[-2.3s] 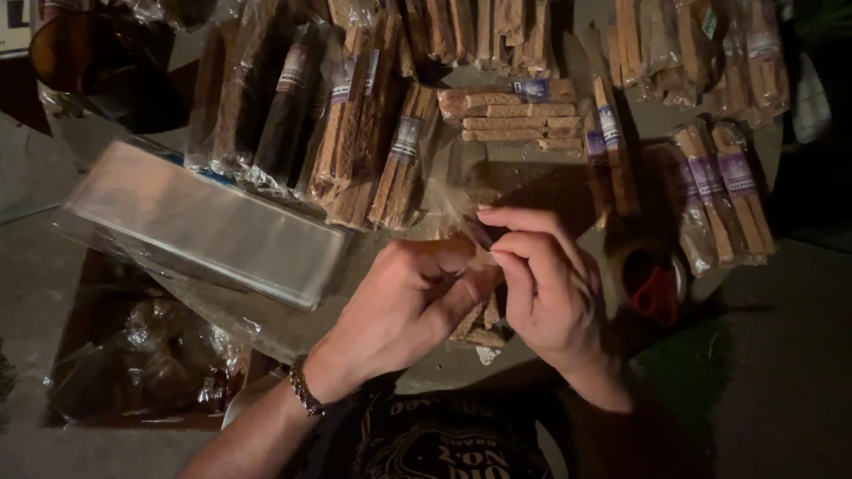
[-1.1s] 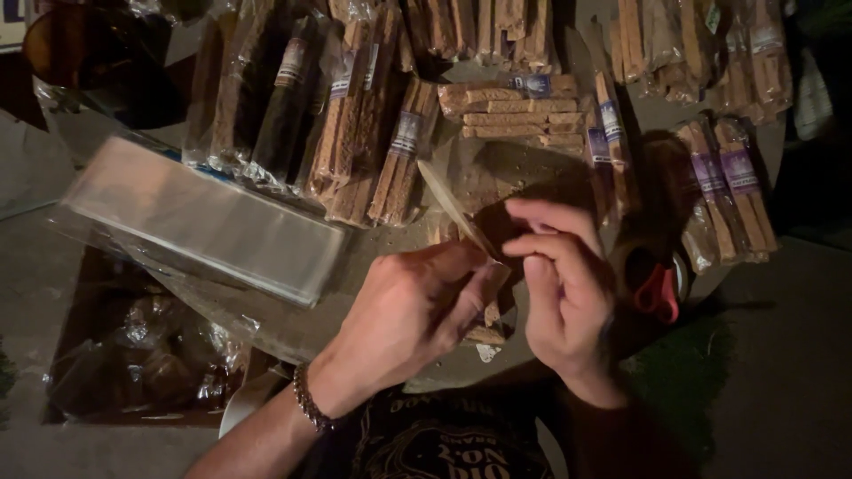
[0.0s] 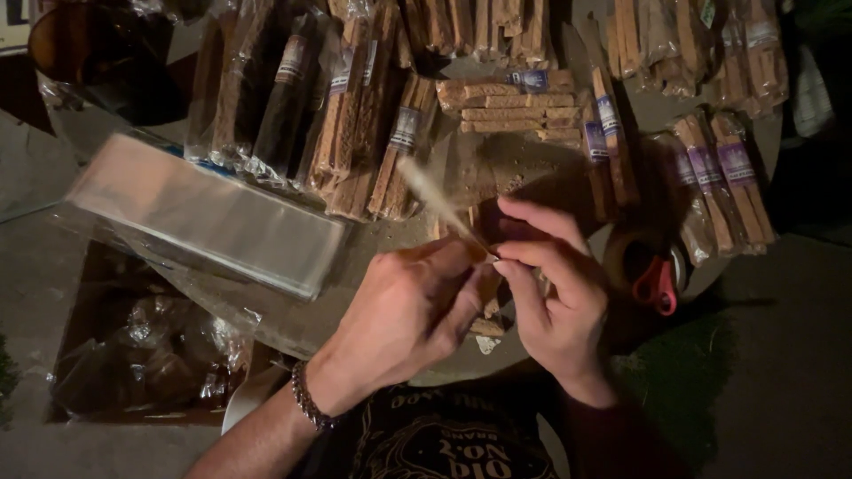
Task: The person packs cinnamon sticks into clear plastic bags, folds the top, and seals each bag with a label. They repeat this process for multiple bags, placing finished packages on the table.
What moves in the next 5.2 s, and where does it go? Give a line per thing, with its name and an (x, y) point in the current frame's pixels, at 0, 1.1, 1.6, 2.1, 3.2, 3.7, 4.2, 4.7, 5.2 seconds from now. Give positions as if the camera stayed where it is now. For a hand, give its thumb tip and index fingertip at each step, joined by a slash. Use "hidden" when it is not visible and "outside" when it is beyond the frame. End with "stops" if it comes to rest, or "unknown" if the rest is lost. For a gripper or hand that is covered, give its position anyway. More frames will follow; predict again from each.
empty clear plastic wrapper: (477, 243) (481, 241) (487, 238) (474, 211) stops
purple and white sticker label: (485, 247) (491, 241) (498, 233) (491, 197) (494, 186) (487, 203) (493, 196) (500, 193) (504, 190)
left hand: (479, 275)/(473, 291) (493, 265)/(456, 294) (491, 263)/(464, 290) (474, 231)/(472, 256) (463, 221)/(455, 254) (461, 236)/(469, 253) (459, 233)/(450, 265) stops
right hand: (504, 255)/(500, 245) (514, 228)/(506, 232) (518, 222)/(511, 227) (511, 186)/(503, 193) (511, 172)/(504, 184) (494, 204)/(490, 216) (495, 190)/(494, 198) (505, 183)/(503, 191) (512, 181)/(509, 185)

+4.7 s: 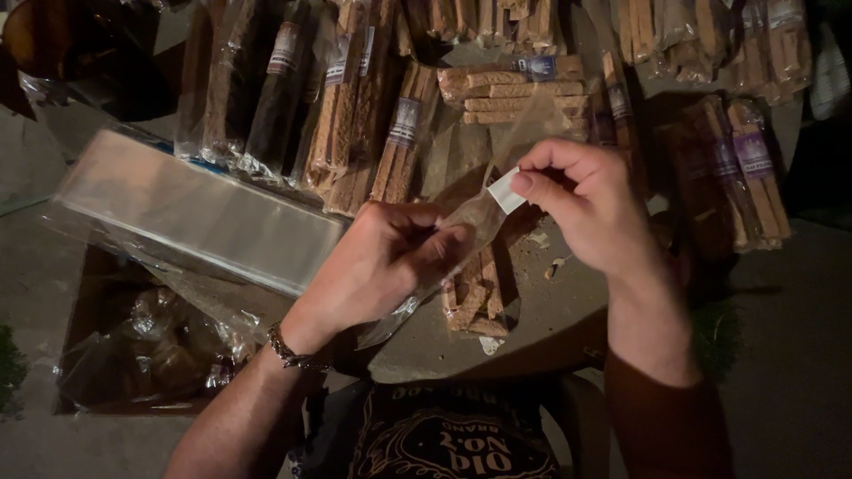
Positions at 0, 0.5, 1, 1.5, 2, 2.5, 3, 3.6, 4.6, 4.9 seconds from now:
empty clear plastic wrapper: (477, 214) (477, 213) (476, 213) (481, 214) (487, 214) (491, 214) (494, 215) (496, 221) hidden hidden
purple and white sticker label: (507, 192) (511, 187) (516, 184) (525, 181) (537, 180) (542, 180) (550, 177) (559, 176) (622, 286) (603, 365)
left hand: (464, 238)/(458, 268) (459, 238)/(454, 269) (457, 238)/(453, 269) (456, 241)/(456, 268) (458, 242)/(464, 264) (457, 247)/(461, 269) (461, 247)/(463, 272) (459, 254)/(466, 273) (214, 452)/(198, 448) (184, 359)/(180, 379)
right hand: (513, 181)/(511, 189) (520, 178)/(517, 183) (527, 174)/(526, 181) (538, 172)/(536, 178) (554, 167)/(550, 173) (562, 164)/(558, 169) (574, 160)/(570, 168) (586, 154)/(582, 162) (628, 264)/(601, 218) (602, 305)/(601, 204)

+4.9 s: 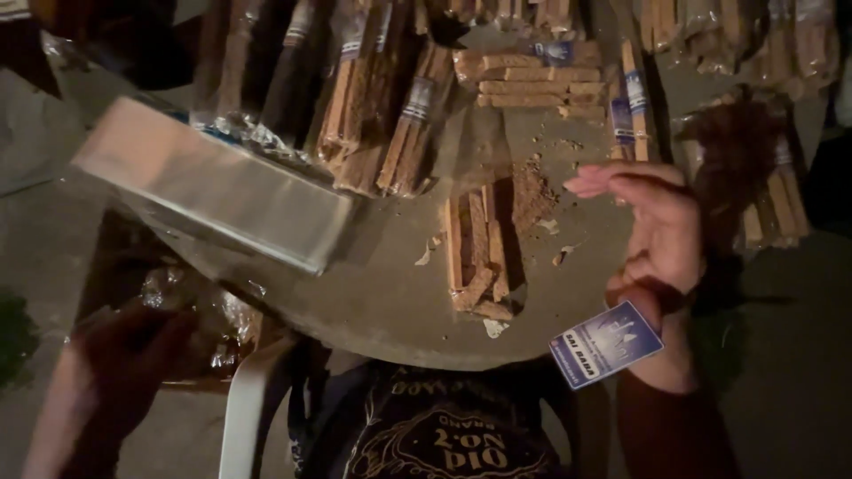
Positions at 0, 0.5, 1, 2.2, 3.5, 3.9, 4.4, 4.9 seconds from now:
purple and white sticker label: (606, 345) (566, 408) (428, 280) (491, 241) (485, 259) (484, 255) (484, 250) (483, 246)
left hand: (190, 328)/(185, 347) (551, 387)/(515, 397) (405, 289)/(423, 296) (484, 248)/(487, 271) (483, 280)/(489, 257) (487, 295)/(489, 278) (475, 277)/(500, 273) (221, 349)/(228, 349)
right hand: (607, 285)/(611, 183) (594, 391)/(542, 249) (545, 271)/(557, 196) (495, 351)/(497, 282) (499, 329)/(496, 269) (506, 318)/(491, 270) (506, 313)/(493, 272) (501, 403)/(483, 347)

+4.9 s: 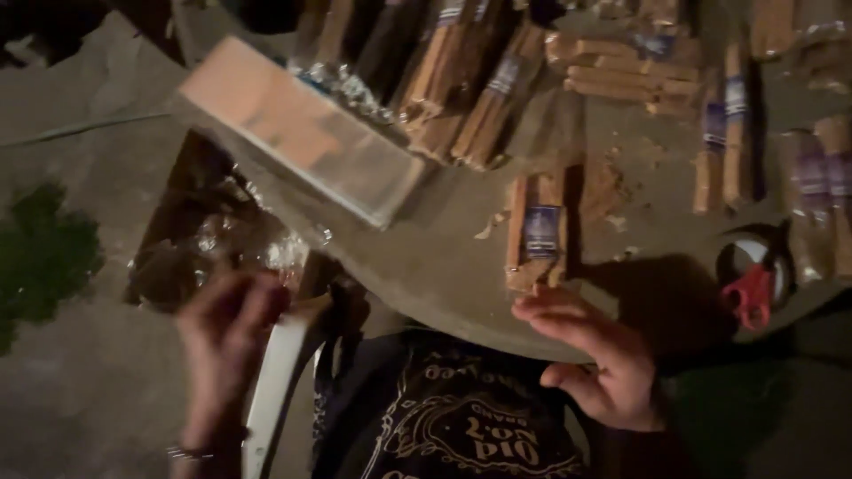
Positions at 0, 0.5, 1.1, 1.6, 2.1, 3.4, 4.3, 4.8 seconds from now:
left hand: (277, 280)/(282, 282) (377, 312)/(386, 314) (363, 305)/(374, 315) (370, 293)/(375, 299) (368, 311)/(355, 260) (556, 338)/(567, 363) (528, 83)/(530, 78) (497, 98)/(492, 101)
right hand: (542, 376)/(531, 319) (492, 390)/(479, 344) (380, 316)/(377, 265) (366, 291)/(368, 242) (410, 296)/(428, 233) (543, 291)/(541, 263) (612, 112)/(613, 106) (569, 105)/(568, 94)

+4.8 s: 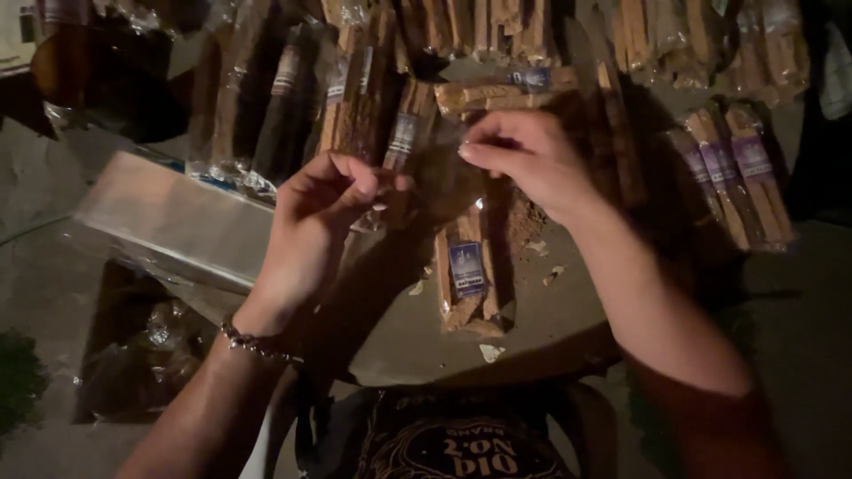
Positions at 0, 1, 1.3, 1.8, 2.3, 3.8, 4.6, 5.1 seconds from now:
purple and white sticker label: (467, 267) (483, 251) (484, 252) (482, 252) (484, 252) hidden hidden hidden
clear bag of short cinnamon sticks: (467, 265) (483, 248) (485, 249) (483, 248) (484, 247) (574, 254) (495, 258) (488, 282)
left hand: (387, 178)/(384, 181) (465, 86)/(482, 75) (446, 77)/(469, 67) (448, 79)/(469, 53) (495, 45)/(487, 17) (581, 299)/(593, 262) (523, 249)/(505, 232) (514, 243)/(505, 217)
right hand: (468, 153)/(465, 142) (508, 120)/(496, 109) (515, 118)/(495, 108) (528, 112)/(498, 103) (525, 114)/(498, 116) (718, 41)/(598, 27) (508, 243)/(513, 207) (498, 279)/(502, 252)

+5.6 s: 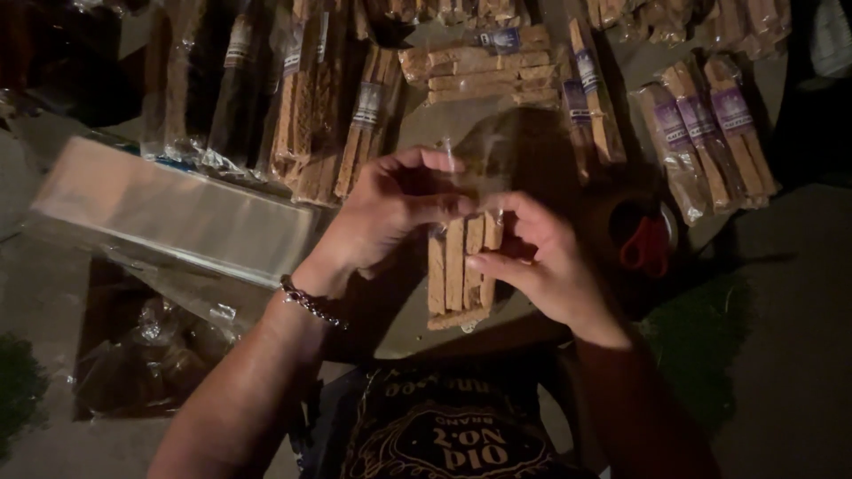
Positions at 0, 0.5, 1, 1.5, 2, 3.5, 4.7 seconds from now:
clear bag of short cinnamon sticks: (463, 263) (461, 267) (462, 279) (469, 289) (477, 285) (481, 282) (525, 322)
left hand: (476, 211)/(466, 176) (456, 178)/(454, 177) (453, 231)/(456, 213) (462, 264)/(462, 263) (489, 295)/(493, 277) (471, 362)/(494, 348) (512, 393)/(505, 392)
right hand: (470, 258)/(477, 209) (476, 177)/(473, 169) (489, 198)/(481, 191) (473, 342)/(486, 299) (474, 326)/(482, 309) (561, 317)/(550, 305) (516, 345)/(523, 336)

